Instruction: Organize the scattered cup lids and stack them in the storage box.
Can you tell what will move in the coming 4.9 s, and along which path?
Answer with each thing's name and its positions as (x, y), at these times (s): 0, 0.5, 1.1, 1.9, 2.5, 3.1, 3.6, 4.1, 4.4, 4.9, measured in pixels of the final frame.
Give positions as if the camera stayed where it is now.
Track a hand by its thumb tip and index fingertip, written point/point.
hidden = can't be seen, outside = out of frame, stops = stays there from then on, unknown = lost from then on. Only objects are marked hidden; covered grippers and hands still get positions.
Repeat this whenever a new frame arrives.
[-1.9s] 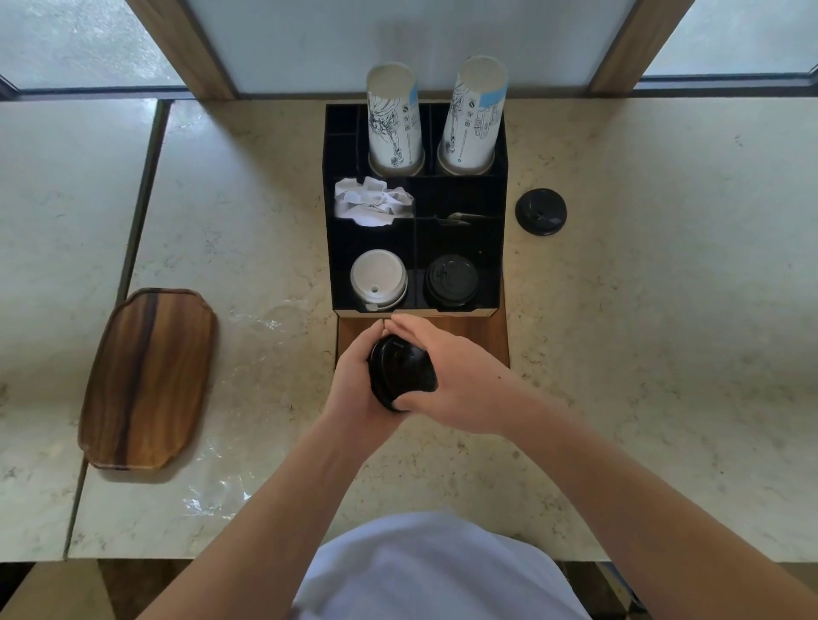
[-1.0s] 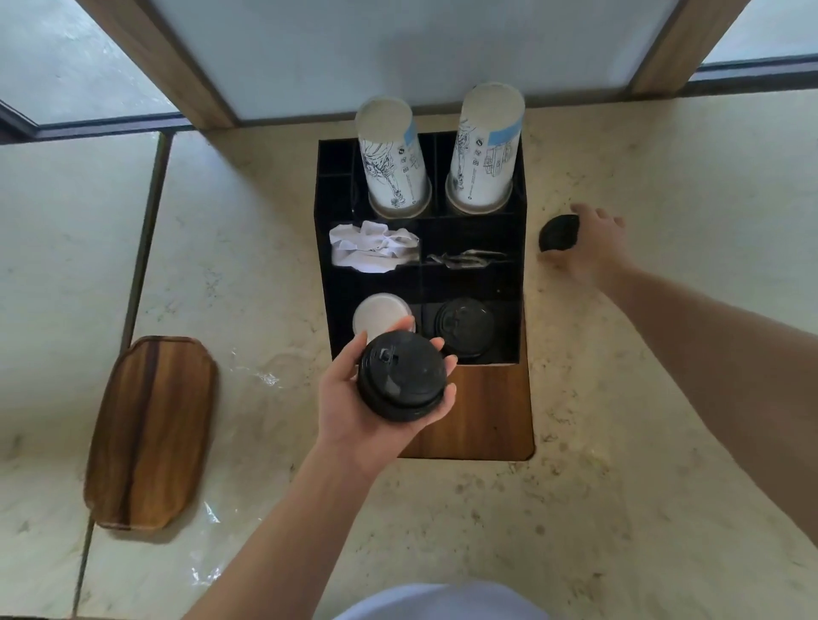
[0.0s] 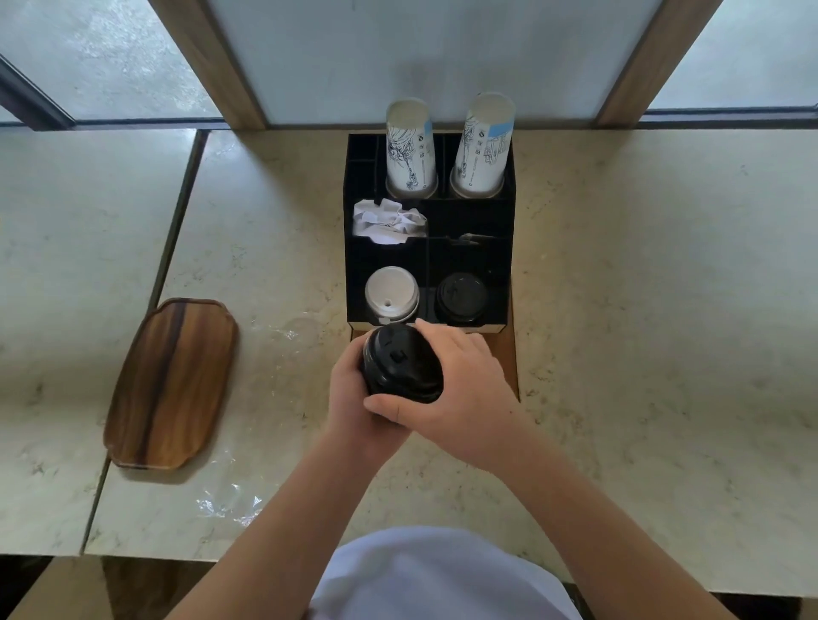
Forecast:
stack of black cup lids: (387, 366) (405, 373) (386, 356) (395, 349) (420, 334) (412, 349) (411, 345) (415, 356) (415, 365) (422, 365)
black cup lid: (408, 359) (441, 314) (418, 348) (413, 349) (436, 331) (464, 329) (424, 337) (428, 348) (424, 356) (430, 359)
left hand: (388, 339)/(422, 338) (396, 323)/(426, 320) (363, 317)/(406, 313) (364, 307)/(406, 302) (415, 309)/(423, 293) (403, 350)/(417, 307) (395, 334)/(430, 321) (390, 331)/(436, 326) (375, 326)/(439, 331) (393, 322)/(457, 342)
right hand: (367, 399)/(408, 321) (409, 351)/(432, 274) (372, 366)/(415, 314) (387, 354)/(397, 327) (409, 337)/(420, 296) (458, 306)/(445, 293) (392, 375)/(420, 289) (408, 384)/(415, 300) (414, 396)/(405, 311) (426, 398)/(414, 317)

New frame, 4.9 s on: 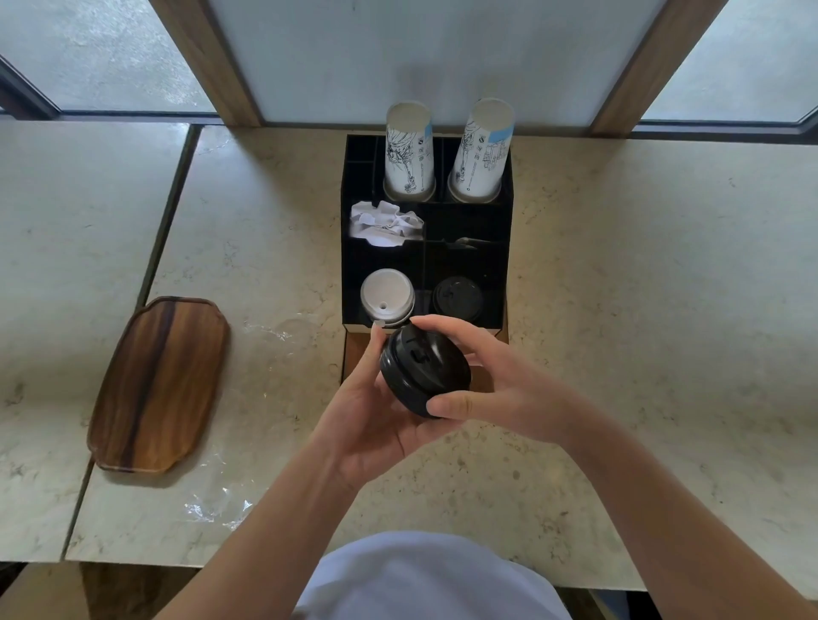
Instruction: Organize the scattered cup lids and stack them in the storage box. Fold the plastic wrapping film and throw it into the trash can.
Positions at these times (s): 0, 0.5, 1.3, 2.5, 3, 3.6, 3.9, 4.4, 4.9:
stack of black cup lids: (422, 371) (444, 346) (465, 301) (452, 294) (455, 292) (458, 295) stops
black cup lid: (429, 364) (447, 340) (471, 300) hidden hidden hidden hidden hidden hidden
clear plastic wrapping film: (256, 421) (256, 421) (256, 421) (256, 421) (256, 421) (256, 421) (256, 421) (261, 414) (197, 388)
left hand: (393, 326)/(455, 348) (437, 321)/(447, 323) (424, 293)/(446, 305) (446, 262)/(440, 298) (448, 260)/(443, 290) (308, 356)/(305, 349) (206, 497)/(184, 522) (233, 487)/(230, 496) (123, 399)/(106, 406)
right hand: (426, 404)/(414, 322) (444, 370)/(454, 327) (447, 321)/(481, 287) (440, 313)/(466, 275) (436, 317)/(465, 272) (423, 309)/(434, 280) (310, 395)/(332, 382) (285, 425)/(300, 435) (201, 395)/(186, 290)

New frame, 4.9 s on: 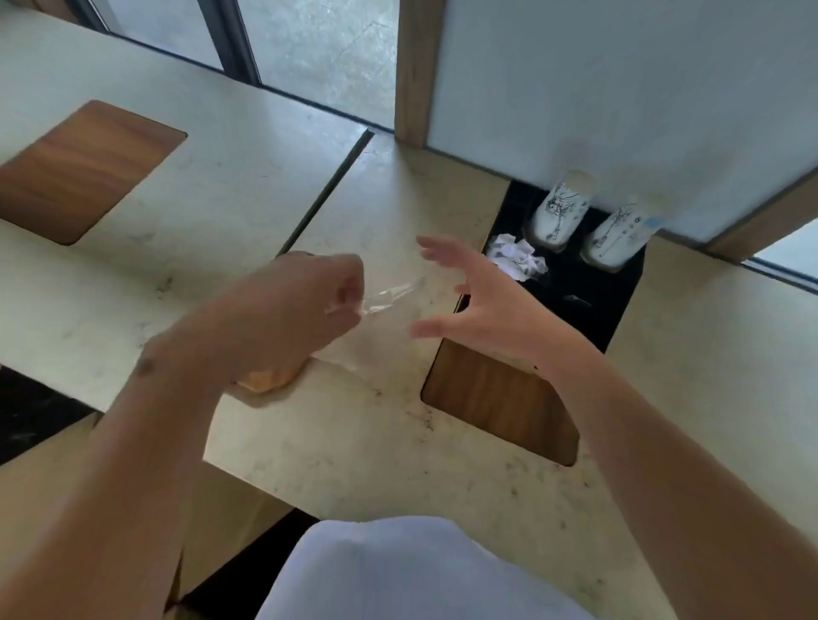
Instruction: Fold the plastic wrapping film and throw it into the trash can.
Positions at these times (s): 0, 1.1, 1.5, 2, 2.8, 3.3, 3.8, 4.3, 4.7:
clear plastic wrapping film: (377, 326) (479, 505) (472, 502) (470, 495) (465, 496) (481, 489) stops
left hand: (358, 308)/(354, 308) (465, 421)/(467, 427) (484, 393)/(477, 395) (480, 384)/(479, 390) (482, 441)/(490, 408) (456, 425)/(454, 383) (450, 519)/(475, 438) (481, 463)/(463, 399) (491, 397)/(502, 373)
right hand: (405, 328)/(412, 249) (529, 432)/(522, 438) (522, 419)/(521, 426) (538, 407)/(526, 413) (477, 458)/(495, 422) (514, 486)/(532, 453) (480, 540)/(501, 460) (490, 489)/(520, 434) (522, 416)/(535, 390)

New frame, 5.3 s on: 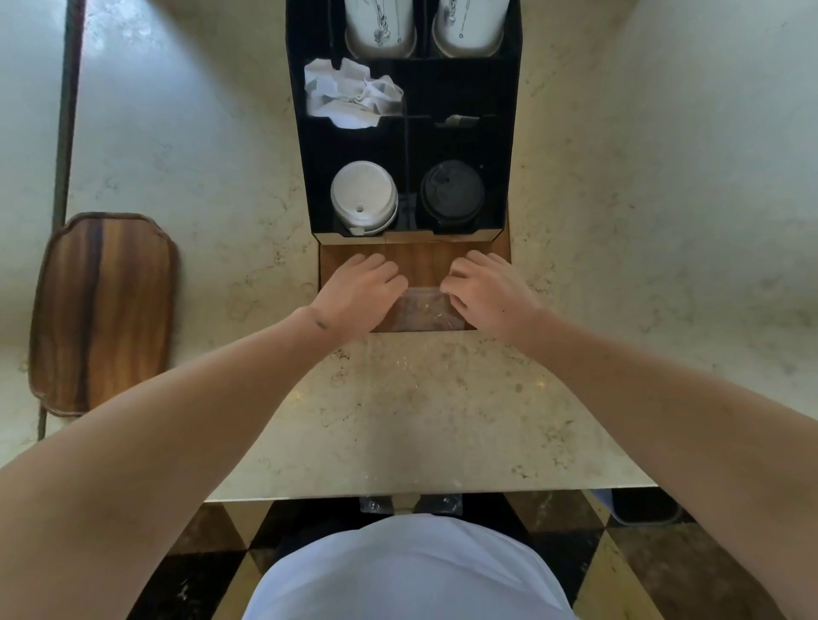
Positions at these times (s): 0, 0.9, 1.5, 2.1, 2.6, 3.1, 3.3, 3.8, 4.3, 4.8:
clear plastic wrapping film: (415, 396) (407, 401) (406, 401) (409, 395) (402, 400) (420, 402) (425, 402) (430, 404) (438, 411) (435, 409)
left hand: (376, 298)/(384, 298) (394, 311)/(388, 288) (377, 293)/(374, 303) (372, 308)/(367, 308) (381, 310)/(382, 306) (362, 313)/(368, 322) (360, 329)/(369, 330) (389, 324)/(387, 318) (372, 348)/(392, 342) (387, 338)/(388, 329)
right hand: (454, 290)/(447, 291) (440, 309)/(441, 286) (450, 297)/(453, 306) (453, 316)/(441, 301) (439, 313)/(439, 310) (462, 310)/(456, 317) (465, 317)/(447, 314) (448, 322)/(448, 325) (468, 325)/(464, 335) (453, 338)/(452, 323)

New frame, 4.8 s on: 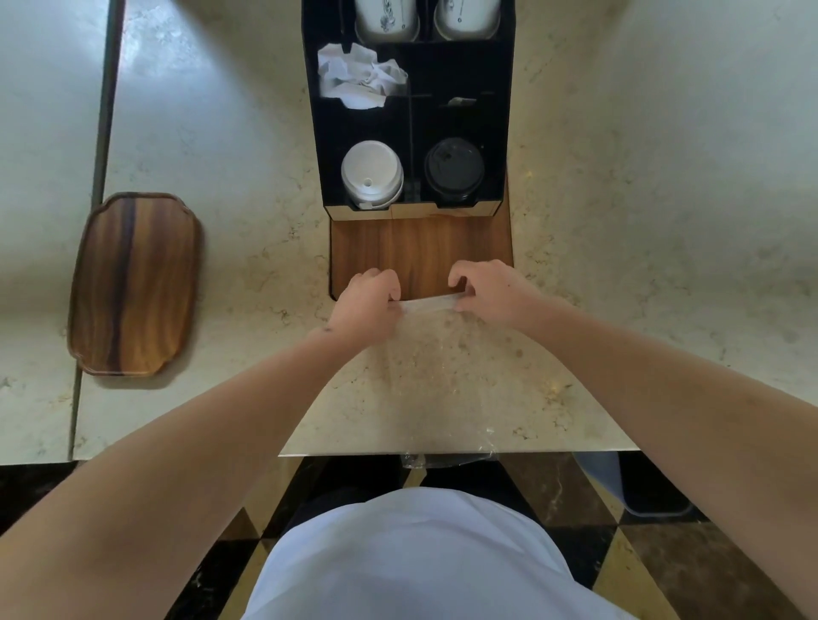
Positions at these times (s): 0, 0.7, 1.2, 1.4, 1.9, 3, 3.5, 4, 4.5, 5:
clear plastic wrapping film: (438, 373) (439, 378) (438, 381) (438, 380) (432, 386) (436, 389) (432, 390) stops
left hand: (393, 306)/(394, 298) (384, 324)/(395, 327) (389, 324)/(398, 322) (390, 324)/(401, 317) (396, 348)/(388, 356) (403, 348)/(404, 354) (392, 350)/(397, 354) (384, 369)/(393, 359) (395, 355)/(398, 345) (381, 391)/(396, 376)
right hand: (456, 306)/(454, 292) (473, 313)/(471, 319) (469, 312)/(466, 316) (465, 313)/(466, 316) (468, 352)/(469, 352) (462, 349)/(474, 364) (471, 347)/(471, 351) (477, 365)/(462, 351) (455, 360)/(454, 356) (478, 381)/(463, 378)

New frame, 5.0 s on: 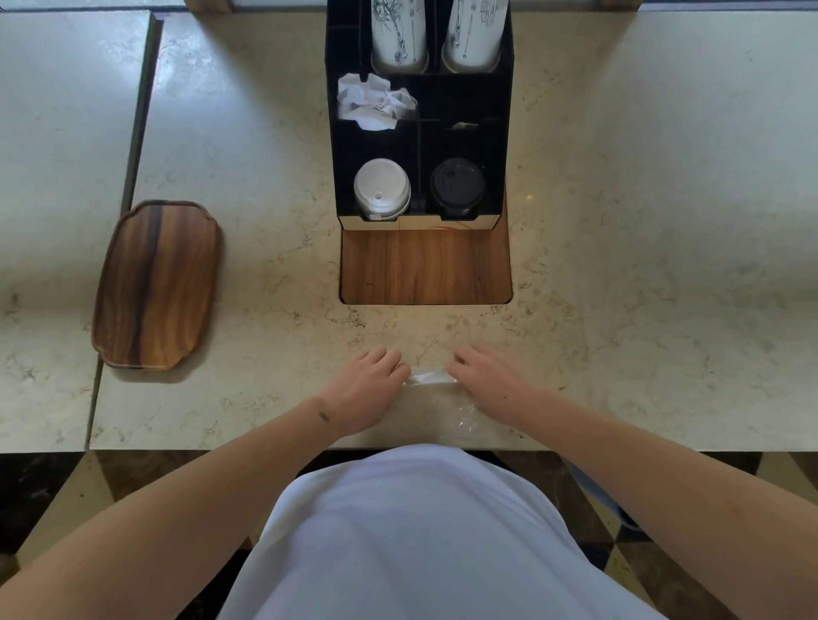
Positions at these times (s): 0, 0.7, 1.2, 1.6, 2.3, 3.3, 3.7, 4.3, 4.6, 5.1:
clear plastic wrapping film: (433, 394) (430, 393) (434, 406) (432, 405) (431, 414) (575, 418) (689, 525) (793, 542) (790, 542) (698, 488)
left hand: (386, 389)/(400, 375) (390, 382)/(397, 376) (411, 399)/(404, 396) (396, 394)/(399, 392) (404, 409)/(406, 398) (557, 400)/(558, 401) (682, 504)/(693, 518) (799, 497)/(792, 497) outside outside
right hand: (477, 383)/(463, 379) (458, 375)/(454, 375) (456, 390)/(458, 392) (457, 390)/(455, 387) (449, 410)/(453, 400) (604, 433)/(598, 427) (690, 529)/(679, 530) (802, 576)/(796, 578) (771, 566)/(774, 564) (696, 506)/(693, 504)

